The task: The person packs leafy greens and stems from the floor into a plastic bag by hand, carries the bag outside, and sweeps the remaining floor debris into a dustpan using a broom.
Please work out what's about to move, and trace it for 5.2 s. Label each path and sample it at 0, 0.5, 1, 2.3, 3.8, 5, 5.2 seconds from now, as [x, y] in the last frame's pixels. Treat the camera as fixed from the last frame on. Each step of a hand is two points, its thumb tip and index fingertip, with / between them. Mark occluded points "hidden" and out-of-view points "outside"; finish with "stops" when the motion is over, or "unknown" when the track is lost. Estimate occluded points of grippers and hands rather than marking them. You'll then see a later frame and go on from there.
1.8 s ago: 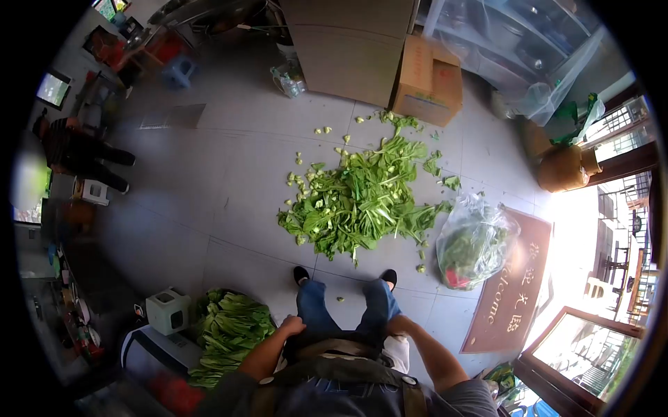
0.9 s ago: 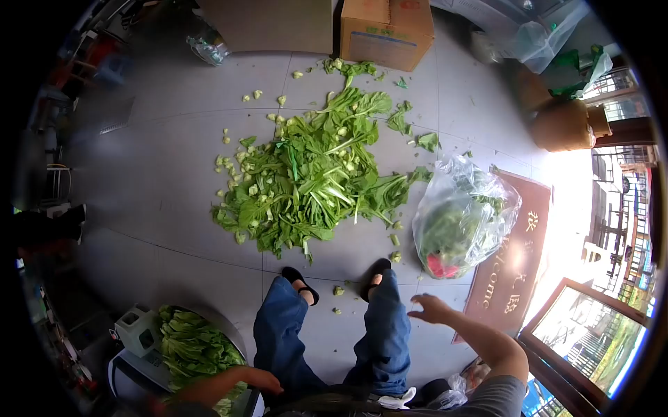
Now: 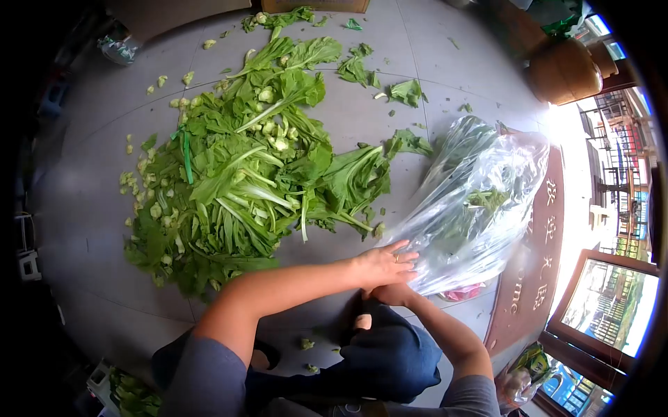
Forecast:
clear plastic bag: [475, 208] [451, 197] [431, 200] [381, 198] stops
bunch of leafy greens: [242, 188] [242, 188] [242, 188] [247, 192] [226, 204] [221, 214] [215, 217]
left hand: [385, 274]/[407, 268] [318, 169]/[311, 168] [368, 197]/[376, 185] [189, 214]/[175, 215] [187, 275]/[182, 233] [171, 301]/[184, 279] [164, 303]/[171, 287]
right hand: [367, 292]/[361, 280] [408, 236]/[415, 234] [415, 302]/[419, 298] [253, 144]/[273, 129] [216, 225]/[211, 211] [223, 252]/[224, 238] [227, 253]/[226, 238]

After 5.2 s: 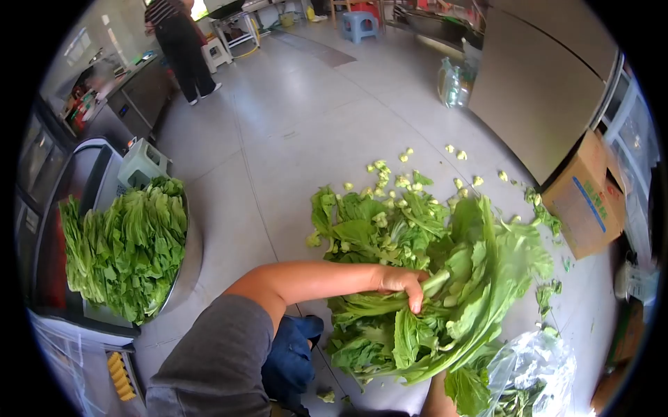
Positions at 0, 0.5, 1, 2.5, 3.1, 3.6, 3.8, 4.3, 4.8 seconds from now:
clear plastic bag: [530, 375] [530, 375] [530, 375] [512, 410] [509, 404] [498, 410] [492, 412] [496, 412] outside
bunch of leafy greens: [449, 297] [484, 316] [553, 404] [512, 415] [512, 415] [512, 415] hidden hidden hidden
left hand: [415, 308]/[423, 305] [428, 277]/[435, 257] [474, 312]/[482, 287] [497, 393]/[500, 397] [493, 344]/[486, 346] [433, 393]/[436, 391] [382, 413]/[382, 413] outside [378, 409]/[377, 408]
right hand: [444, 325]/[444, 316] [488, 322]/[489, 307] [549, 411]/[554, 403] [575, 395]/[575, 397] [550, 400]/[560, 394] outside outside outside outside

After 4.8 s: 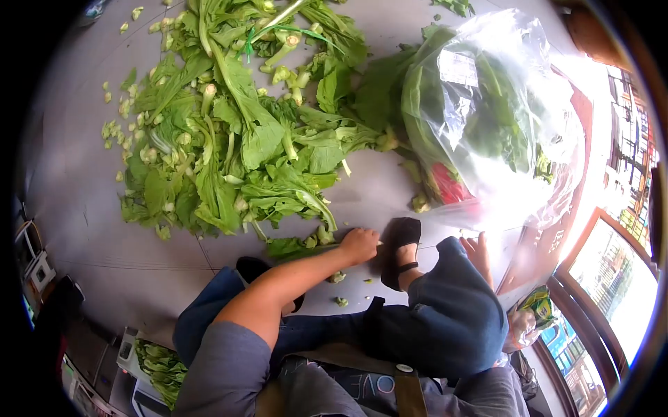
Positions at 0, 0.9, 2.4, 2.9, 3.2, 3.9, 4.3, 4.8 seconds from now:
clear plastic bag: [493, 123] [506, 120] [493, 129] [486, 108] [485, 120] [490, 125] [499, 112] [492, 106]
left hand: [374, 243]/[372, 241] [420, 200]/[421, 194] [424, 142]/[405, 118] [413, 141]/[405, 132] [375, 122]/[386, 126] [367, 114]/[408, 117] [440, 147]/[437, 105] [198, 119]/[164, 118]
right hand: [483, 231]/[468, 235] [518, 213]/[516, 210] [555, 123]/[519, 112] unknown

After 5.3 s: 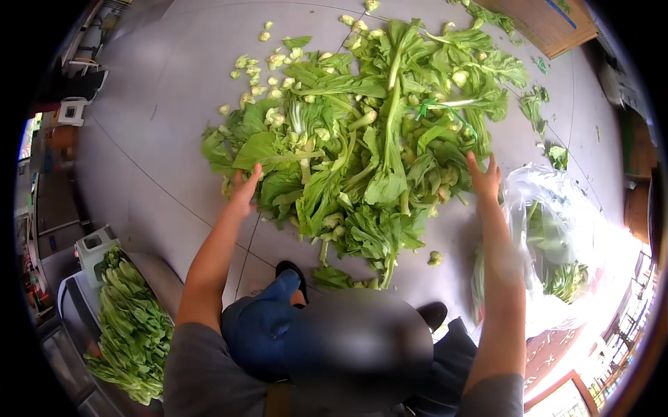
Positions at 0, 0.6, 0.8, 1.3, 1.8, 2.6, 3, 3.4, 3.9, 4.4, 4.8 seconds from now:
clear plastic bag: [548, 250] [548, 250] [548, 250] [548, 250] [548, 250] [520, 246] [516, 242] [561, 260] [552, 250] [558, 248] [558, 248]
bunch of leafy greens: [350, 172] [344, 170] [349, 179] [354, 180] [436, 202] [622, 306] [579, 282] [579, 256] [565, 258] stops
bunch of greens with green tie: hidden hidden hidden hidden hidden [431, 129] [431, 129] [431, 129] [431, 129] [431, 129] [361, 161]
left hand: [262, 164]/[240, 167] [349, 170]/[343, 160] [362, 211]/[344, 175] [363, 273]/[346, 206] [304, 218]/[315, 197] [571, 220]/[568, 182] [569, 205]/[575, 186] unknown
right hand: [467, 152]/[494, 153] [362, 164]/[374, 168] [353, 205]/[358, 198] [378, 226]/[374, 207] [497, 244]/[475, 238] [617, 327]/[618, 310] [570, 310]/[569, 299] [598, 258]/[598, 254] [586, 253]/[593, 248] [484, 312]/[499, 280] [461, 117]/[483, 109]

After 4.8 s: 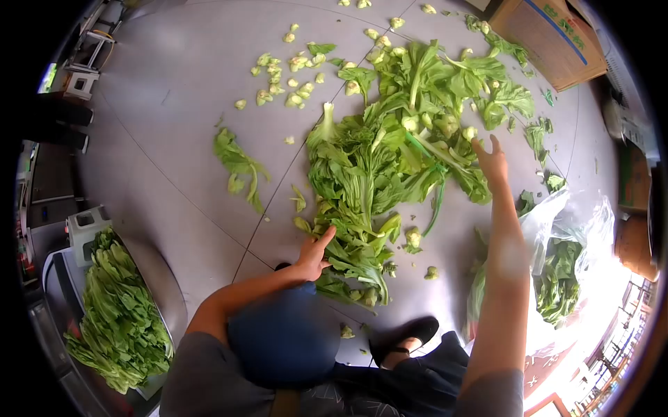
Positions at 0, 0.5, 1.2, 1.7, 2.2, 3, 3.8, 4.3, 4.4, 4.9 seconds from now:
clear plastic bag: [553, 271] [553, 271] [553, 271] [553, 271] [553, 271] [558, 294] [534, 276] [542, 268] stops
bunch of greens with green tie: [376, 172] [360, 171] [454, 242] hidden [575, 303] [612, 337] [612, 337] hidden hidden hidden
bunch of leaves and stem ends: hidden hidden hidden [409, 88] [409, 88] [409, 88] [409, 88] [409, 88] [409, 88] [364, 151]
left hand: [335, 235]/[329, 228] [342, 191]/[321, 184] [376, 203]/[403, 203] unknown
right hand: [471, 141]/[492, 135] [381, 157]/[395, 146] [404, 234]/[442, 178] unknown

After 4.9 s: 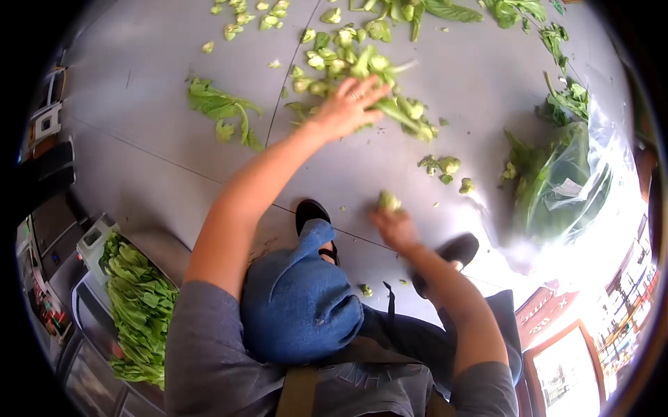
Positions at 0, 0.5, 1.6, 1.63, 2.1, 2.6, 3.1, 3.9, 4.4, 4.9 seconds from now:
clear plastic bag: [569, 188] [569, 188] [569, 188] [569, 188] [569, 188] [569, 188] [569, 188] [588, 219] [590, 204] [571, 194]
bunch of leaves and stem ends: [365, 57] [364, 31] [347, 35] [348, 32] [363, 45] hidden [599, 223] [617, 227] [611, 226] [611, 226]
left hand: [369, 116]/[380, 114] [233, 85]/[209, 96] [307, 49]/[292, 62] [314, 43]/[301, 57] [352, 61]/[360, 66] unknown
right hand: [384, 224]/[374, 217] [442, 139]/[459, 134] [378, 1]/outside [374, 4]/outside [365, 57]/[377, 62] unknown

